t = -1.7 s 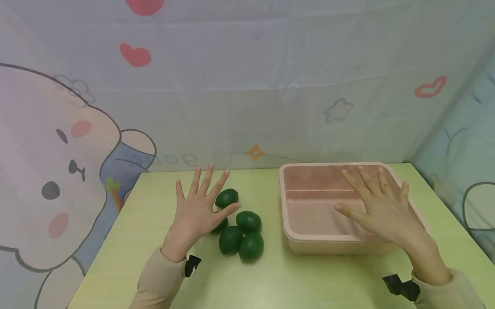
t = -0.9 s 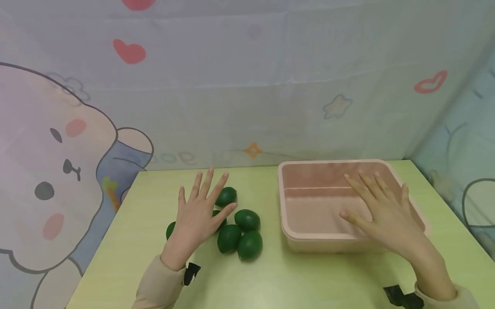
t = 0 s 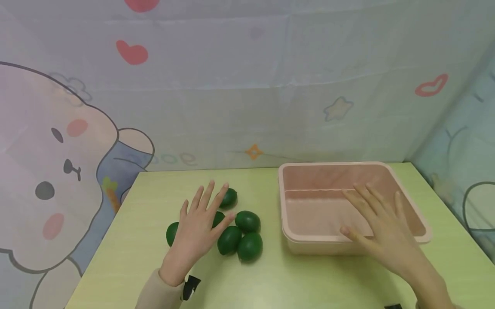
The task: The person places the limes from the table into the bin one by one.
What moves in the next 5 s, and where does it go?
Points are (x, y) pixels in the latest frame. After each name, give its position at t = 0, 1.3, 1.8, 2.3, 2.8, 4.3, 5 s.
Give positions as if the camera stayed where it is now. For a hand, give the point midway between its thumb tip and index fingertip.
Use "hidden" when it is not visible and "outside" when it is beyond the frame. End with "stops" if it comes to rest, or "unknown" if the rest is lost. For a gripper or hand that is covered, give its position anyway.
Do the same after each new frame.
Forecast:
left hand: (231, 197) (231, 217) (231, 224) (232, 229) (232, 231) (230, 231) (229, 227)
right hand: (335, 206) (327, 229) stops

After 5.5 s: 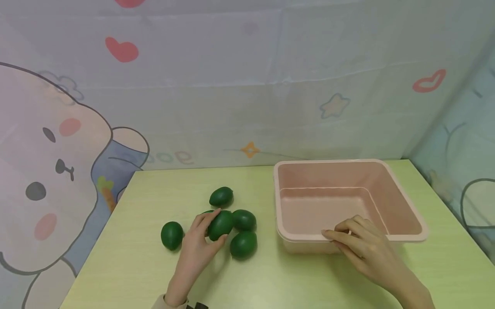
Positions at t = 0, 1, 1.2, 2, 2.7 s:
green lime: (220, 225) (234, 201) (238, 197) (262, 180) (288, 175)
left hand: (223, 218) (237, 197) (241, 193) (263, 176) (287, 173)

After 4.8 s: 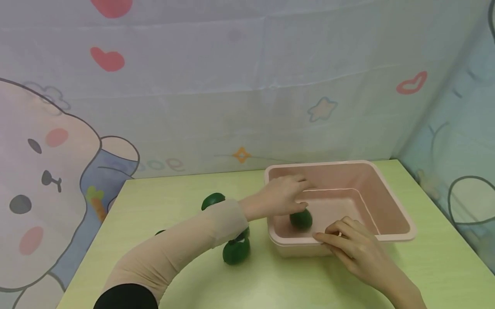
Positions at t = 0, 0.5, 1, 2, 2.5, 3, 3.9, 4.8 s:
left hand: (306, 194) (304, 192) (296, 194) (270, 202) (260, 213) (250, 227) (243, 239) (241, 243)

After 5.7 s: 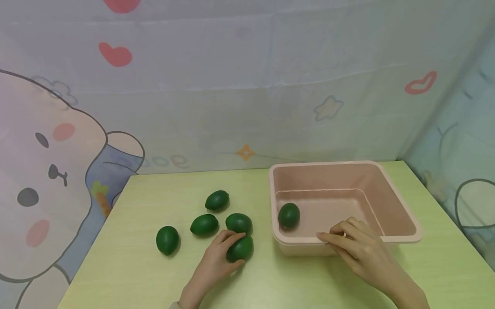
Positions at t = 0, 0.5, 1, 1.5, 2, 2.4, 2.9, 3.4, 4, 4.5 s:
green lime: (240, 248) (239, 245) (239, 240) (239, 233) (239, 228) (239, 221) (245, 207) (255, 195) (269, 186) (287, 181)
left hand: (243, 242) (243, 239) (243, 234) (242, 228) (242, 221) (243, 215) (247, 203) (257, 192) (271, 183) (286, 179)

